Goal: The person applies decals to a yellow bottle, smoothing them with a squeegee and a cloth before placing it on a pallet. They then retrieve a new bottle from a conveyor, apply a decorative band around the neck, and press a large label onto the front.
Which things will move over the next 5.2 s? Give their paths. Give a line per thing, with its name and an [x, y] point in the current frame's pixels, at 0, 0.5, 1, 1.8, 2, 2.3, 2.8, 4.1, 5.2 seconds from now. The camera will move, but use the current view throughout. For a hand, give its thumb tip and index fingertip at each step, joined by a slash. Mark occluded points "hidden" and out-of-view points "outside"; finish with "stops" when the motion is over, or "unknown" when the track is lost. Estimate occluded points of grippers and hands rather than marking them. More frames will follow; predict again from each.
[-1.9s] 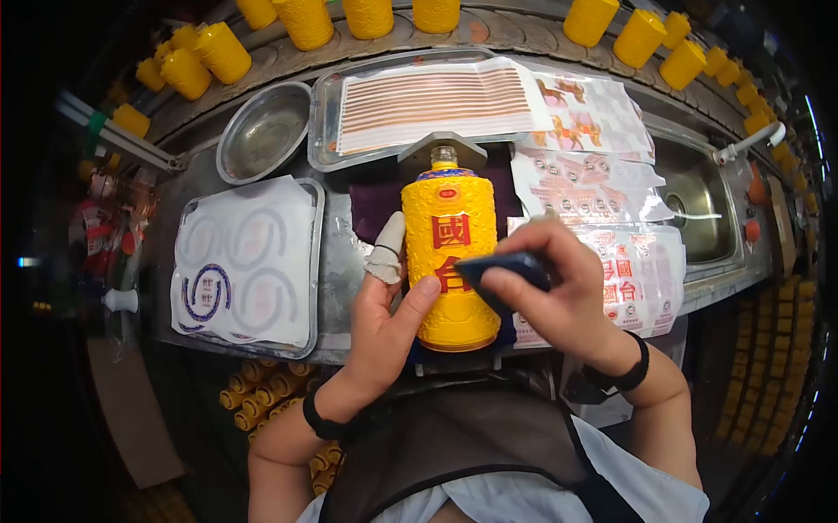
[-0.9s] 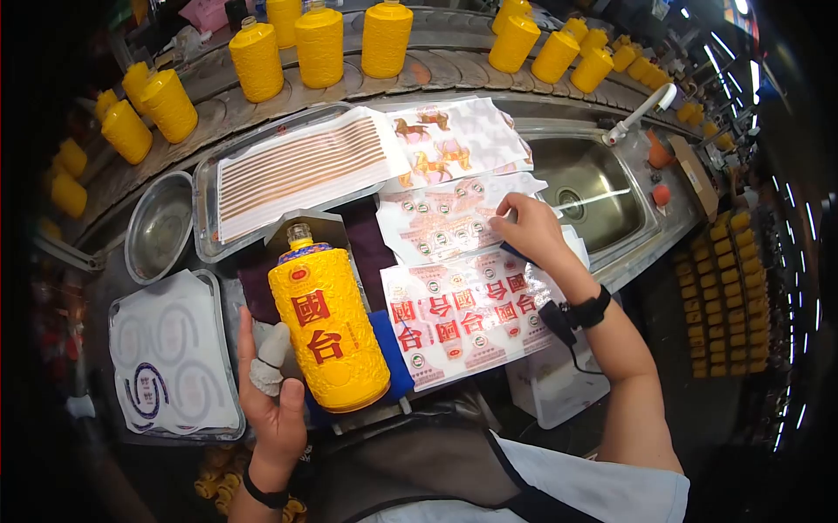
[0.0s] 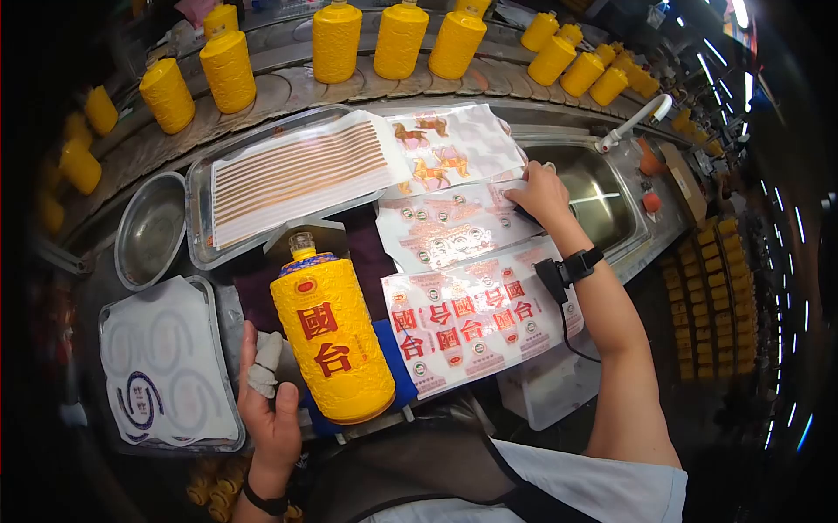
dark blue squeegee: [521, 209] [538, 210] [489, 318] hidden hidden hidden hidden hidden hidden
round green emblem decal: hidden hidden [435, 319] [343, 386] stops
left hand: [288, 385]/[270, 338] [290, 393]/[272, 348] [289, 387]/[266, 336] [337, 409]/[281, 335] [338, 406]/[281, 334] unknown
right hand: [511, 191]/[528, 182] [525, 185]/[532, 184] [452, 317]/[458, 304] [372, 399]/[389, 365] [370, 400]/[387, 365] [370, 401]/[387, 367] [369, 402]/[386, 367] [370, 395]/[385, 362] [372, 394]/[386, 364]

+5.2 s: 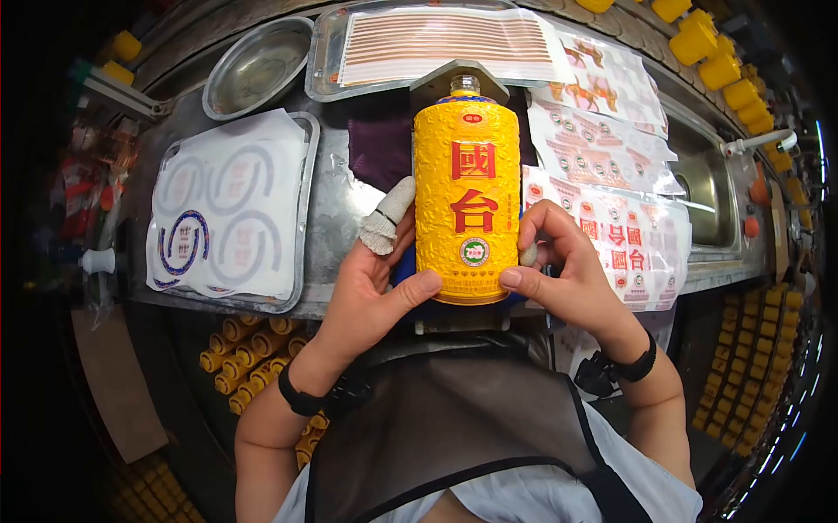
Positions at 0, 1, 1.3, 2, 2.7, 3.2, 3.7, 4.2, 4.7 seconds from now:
dark blue squeegee: hidden [561, 257] [537, 227] [525, 303] [529, 317] [532, 320] [555, 277] [581, 284] hidden
round green emblem decal: [474, 252] [476, 255] [474, 255] [476, 255] [474, 253] [476, 254] [477, 256] [477, 256] [497, 229]
left hand: [439, 277]/[411, 187] [461, 292]/[411, 185] [462, 295]/[412, 188] [456, 289]/[415, 189] [452, 330]/[446, 275] [456, 320]/[453, 258] [481, 330]/[486, 284] [405, 297]/[393, 241] [478, 89]/[487, 96]
right hand: [501, 277]/[524, 249] [545, 262]/[576, 197] [520, 222]/[521, 196] [511, 302]/[534, 281] [498, 277]/[518, 271] [500, 281]/[524, 272] [563, 235]/[555, 232] [571, 278]/[586, 251] [481, 289]/[504, 243]

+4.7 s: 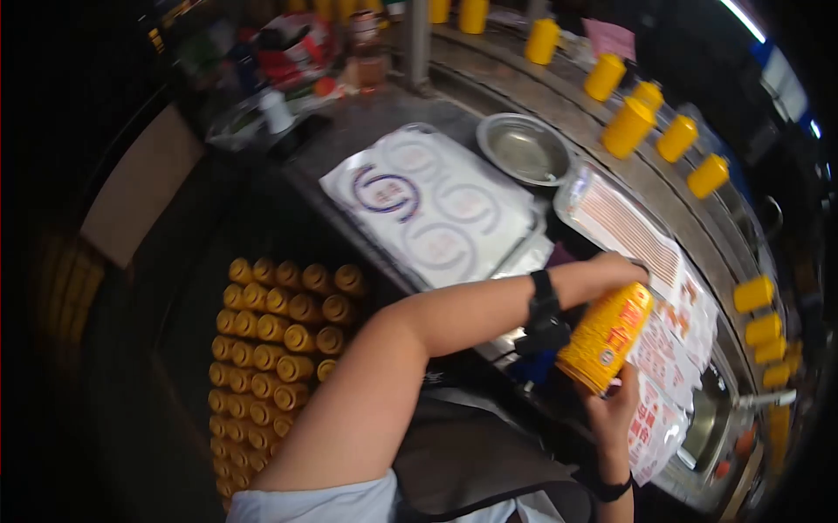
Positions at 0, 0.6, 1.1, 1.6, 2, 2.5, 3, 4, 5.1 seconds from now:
yellow bottle with red characters: [608, 335] [163, 391] outside outside outside outside hidden hidden hidden
dark blue squeegee: hidden hidden hidden hidden hidden hidden [653, 398] [644, 413] hidden
plain yellow bottle: hidden hidden hidden hidden hidden hidden [520, 27] [542, 56] [586, 283]
left hand: [645, 281]/[642, 287] [210, 370]/[197, 354] outside outside outside [250, 277]/[223, 261] [449, 64]/[432, 53] [546, 36]/[530, 26] [596, 304]/[591, 247]
right hand: [578, 385]/[607, 365] [460, 357]/[423, 306] [464, 333]/[463, 321] [473, 341]/[472, 319] [480, 335]/[477, 311] [520, 308]/[511, 305] [648, 358]/[644, 352] [657, 379]/[653, 375] [568, 374]/[606, 308]

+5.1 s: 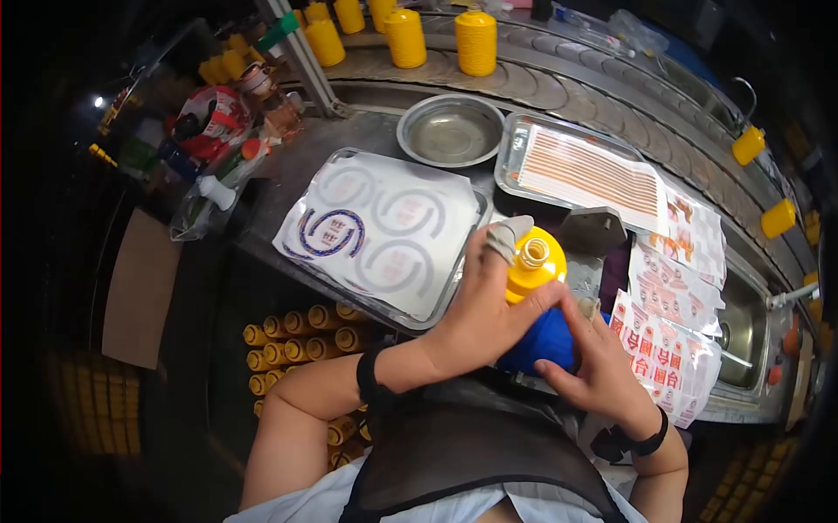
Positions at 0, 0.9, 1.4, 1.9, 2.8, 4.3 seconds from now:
dark blue squeegee: hidden hidden hidden [580, 380] [604, 378] [587, 346]
plain yellow bottle: [530, 268] [515, 283] [522, 280] stops
blue patterned band decal: [309, 243] [347, 226] [353, 233] [434, 166] [567, 295] [551, 295]
white backing paper strip: hidden hidden hidden [408, 262] [604, 321] [600, 305]
left hand: [548, 287]/[524, 226] [352, 233]/[361, 209] [346, 224]/[364, 220] [430, 184]/[429, 125] [544, 297]/[522, 239] [507, 277]/[507, 238]
right hand: [545, 365]/[564, 286] [536, 330]/[530, 236] [566, 354]/[577, 268] [561, 321]/[557, 313] [595, 321]/[577, 295] [593, 291]/[577, 293]

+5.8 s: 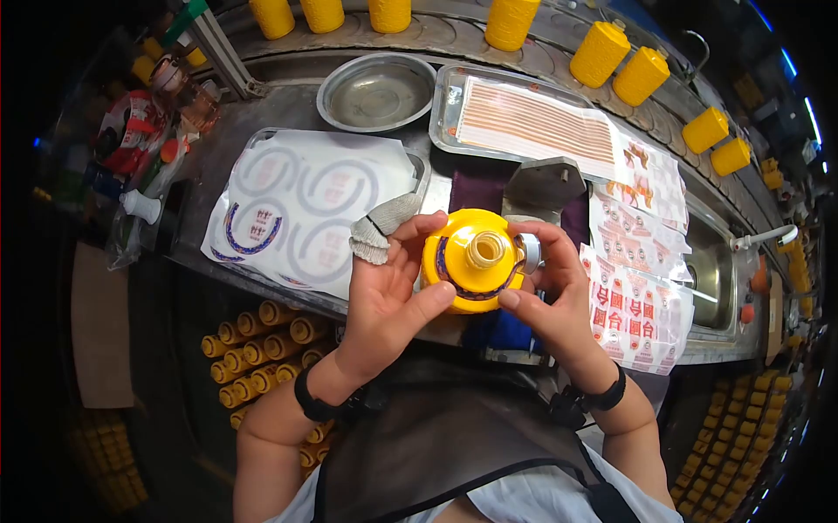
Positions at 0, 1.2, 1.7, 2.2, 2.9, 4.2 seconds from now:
dark blue squeegee: [538, 327] [524, 322] hidden hidden hidden [550, 305]
blue patterned band decal: [471, 294] [456, 285] [452, 282] [457, 286] [458, 288] [464, 296]
white backing paper strip: [530, 251] [526, 245] [526, 245] [526, 245] [525, 249] [522, 228]
left hand: [452, 289]/[425, 207] [432, 256]/[426, 197] [430, 250]/[429, 199] [423, 323]/[423, 282] [425, 323]/[418, 280] [434, 319]/[490, 215]

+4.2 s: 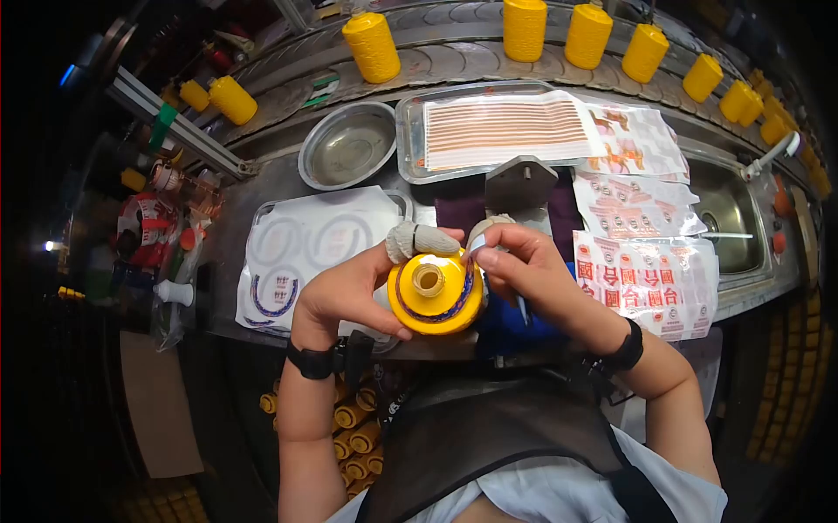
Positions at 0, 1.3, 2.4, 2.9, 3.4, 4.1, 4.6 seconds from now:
dark blue squeegee: [522, 307] [523, 321] [518, 329] [512, 320] [511, 324] [519, 313] hidden
blue patterned band decal: [437, 318] [439, 324] [453, 305] [457, 298] [455, 301] [457, 300] [446, 311]
white backing paper strip: [477, 243] [478, 291] hidden hidden hidden hidden hidden
left hand: [413, 343]/[448, 239] [424, 353]/[440, 249] [453, 335]/[425, 235] [442, 312]/[417, 235] [441, 313]/[416, 239] [445, 313]/[417, 239] [446, 330]/[418, 241]
right hand: [478, 253]/[465, 253] [479, 284]/[466, 260] [473, 304]/[468, 258] [467, 296]/[468, 258] [464, 298]/[466, 260] [485, 291]/[487, 253] [493, 318]/[473, 300]

